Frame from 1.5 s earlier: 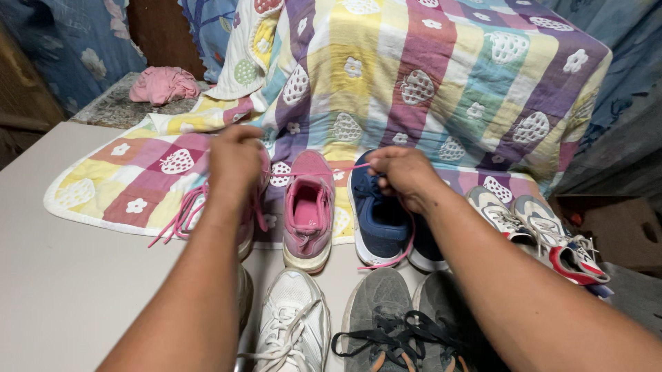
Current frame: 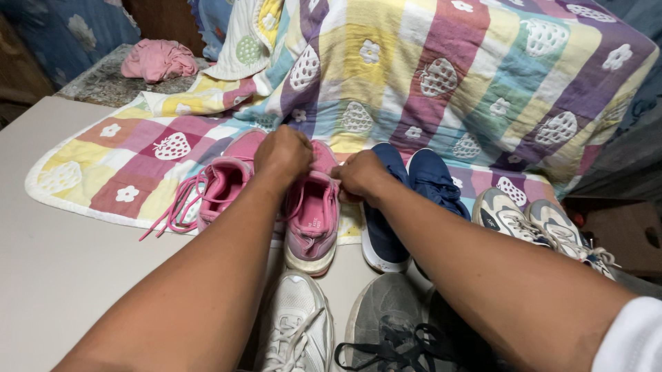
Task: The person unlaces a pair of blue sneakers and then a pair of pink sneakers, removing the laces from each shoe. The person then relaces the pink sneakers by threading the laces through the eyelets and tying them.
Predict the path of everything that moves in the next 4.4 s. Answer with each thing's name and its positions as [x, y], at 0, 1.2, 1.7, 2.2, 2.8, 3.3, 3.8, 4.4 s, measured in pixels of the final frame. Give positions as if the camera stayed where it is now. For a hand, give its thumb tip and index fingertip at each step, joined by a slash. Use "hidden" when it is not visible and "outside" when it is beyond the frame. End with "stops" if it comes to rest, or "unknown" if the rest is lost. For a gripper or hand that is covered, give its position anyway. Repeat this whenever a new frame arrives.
pink shoelace: [323, 173] [328, 172] [330, 165] [326, 167] [343, 171] [344, 169] [359, 161] [333, 173]
left hand: [310, 154]/[306, 149] [304, 174]/[322, 174] [314, 169]/[316, 175] [319, 171]/[321, 168] [305, 168]/[305, 150] [301, 165]/[302, 149] [297, 164]/[297, 159] [293, 162]/[284, 149]
right hand: [331, 172]/[339, 180] [351, 190]/[345, 192] [338, 172]/[332, 177] [337, 175]/[330, 172] [365, 164]/[370, 169] [365, 160]/[361, 150] [401, 142]/[413, 142] [347, 171]/[345, 173]

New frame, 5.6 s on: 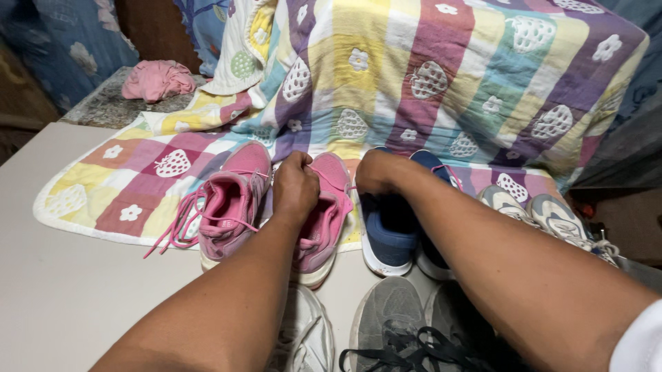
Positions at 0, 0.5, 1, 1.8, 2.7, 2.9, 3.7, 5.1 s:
pink shoelace: [343, 189] [363, 194] [343, 180] [341, 183] [331, 176] [320, 169] [344, 184] [315, 153]
left hand: [305, 167]/[307, 160] [315, 178]/[314, 171] [274, 152]/[272, 140] [283, 120]/[296, 111] [282, 154]/[288, 151] [264, 129]/[272, 136] [339, 171]/[335, 172] [312, 145]/[310, 151]
right hand: [374, 193]/[372, 190] [398, 200]/[404, 203] [377, 175]/[374, 181] [362, 145]/[340, 140] [362, 144]/[356, 137] [344, 184]/[339, 181] [341, 158]/[336, 154] [318, 167]/[314, 166]

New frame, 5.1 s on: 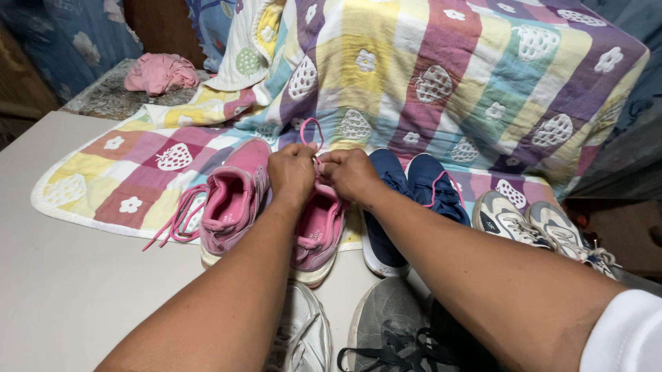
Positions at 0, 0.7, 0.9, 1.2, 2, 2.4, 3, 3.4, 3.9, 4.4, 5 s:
pink shoelace: [316, 153] [305, 171] [305, 172] [314, 177] [325, 176] [322, 185] [293, 168] stops
left hand: [313, 145]/[311, 150] [289, 135]/[283, 145] [292, 167]/[288, 158] [294, 182]/[292, 180] [307, 175]/[291, 169] [290, 178]/[285, 174] [286, 189]/[285, 187] [284, 197]/[284, 190] [283, 193]/[283, 191] [285, 181]/[285, 185] [290, 176]/[291, 183]
right hand: [319, 166]/[314, 165] [333, 180]/[332, 171] [357, 160]/[352, 156] [346, 188]/[336, 177] [346, 115]/[341, 119] [346, 107]/[344, 101] [311, 177]/[310, 174] [314, 178]/[319, 172] [310, 186]/[301, 187] [302, 181]/[301, 183] [306, 180]/[307, 179]

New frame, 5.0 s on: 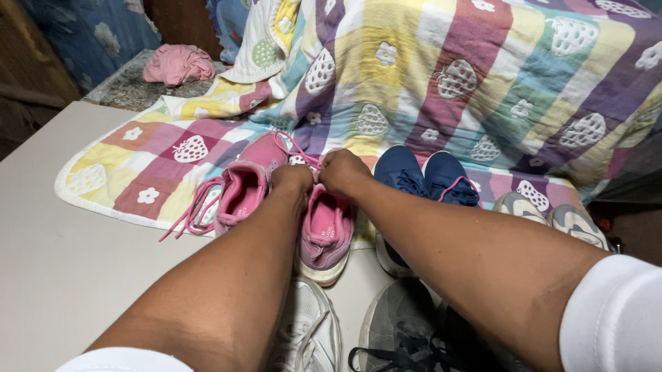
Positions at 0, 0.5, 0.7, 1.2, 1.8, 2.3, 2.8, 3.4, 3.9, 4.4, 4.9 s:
pink shoelace: [311, 162] [316, 168] [312, 162] [314, 158] [291, 145] [307, 170] [312, 174] [312, 168] [322, 173] [333, 182] [336, 185]
left hand: [310, 172]/[311, 180] [286, 132]/[284, 140] [270, 87]/[274, 94] [305, 187]/[302, 184] [203, 28]/[221, 45] [300, 110]/[290, 97] [298, 146]/[287, 152] [302, 147]/[293, 145] [315, 169]/[305, 163] [320, 176]/[316, 173] [315, 172]/[310, 167]
right hand: [326, 177]/[327, 176] [318, 187]/[332, 183] [321, 188]/[334, 183] [324, 186]/[336, 179] [322, 189]/[345, 182] [325, 190]/[349, 187] [324, 191]/[349, 187] [358, 168]/[363, 172] [339, 189]/[350, 199] [346, 186]/[365, 184] [348, 185]/[361, 186]

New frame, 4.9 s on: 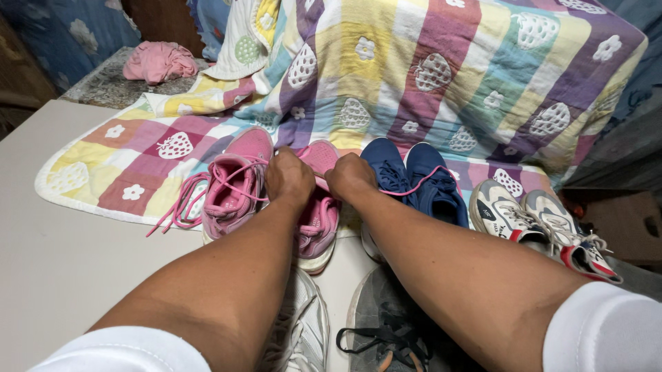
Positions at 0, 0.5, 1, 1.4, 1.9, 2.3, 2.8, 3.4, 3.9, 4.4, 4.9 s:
pink shoelace: [319, 176] [318, 175] [318, 171] [319, 168] [333, 152] [341, 150] [313, 131] [333, 162] [344, 173] [302, 166] [299, 164]
left hand: [297, 163]/[293, 159] [300, 165]/[302, 159] [301, 168]/[302, 150] [307, 172]/[306, 155] [313, 164]/[301, 143] [336, 127]/[333, 119] [294, 87]/[298, 87] [326, 121]/[328, 125] [307, 175]/[288, 175] [288, 179]/[286, 178] [284, 179]/[283, 180]
right hand: [330, 175]/[342, 176] [332, 175]/[342, 179] [331, 177]/[337, 178] [329, 180]/[347, 182] [340, 131]/[348, 119] [336, 83]/[336, 68] [339, 148]/[331, 150] [330, 110]/[325, 108] [350, 84]/[349, 83] [319, 172]/[315, 177] [323, 173]/[322, 174]

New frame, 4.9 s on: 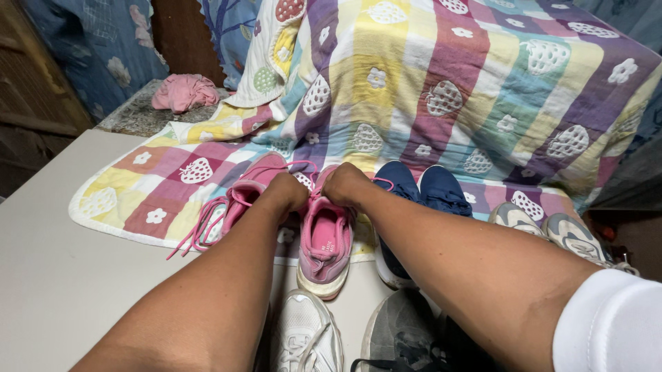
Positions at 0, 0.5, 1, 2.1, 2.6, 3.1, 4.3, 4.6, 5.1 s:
pink shoelace: [313, 184] [313, 183] [311, 183] [314, 186] [301, 185] [301, 201] [293, 204] [291, 205] [302, 203]
left hand: [299, 198]/[297, 198] [298, 202]/[294, 207] [298, 200]/[296, 210] [301, 204]/[297, 195] [260, 123]/[263, 121] [285, 177]/[281, 168] [347, 140]/[344, 142] [334, 162]/[331, 158] [345, 168]/[343, 171]
right hand: [336, 192]/[335, 193] [328, 195]/[326, 198] [329, 197]/[325, 196] [327, 197]/[347, 183] [348, 198]/[357, 206] [346, 201]/[353, 216] [350, 155]/[345, 156] [358, 147]/[355, 148] [340, 185]/[340, 192]

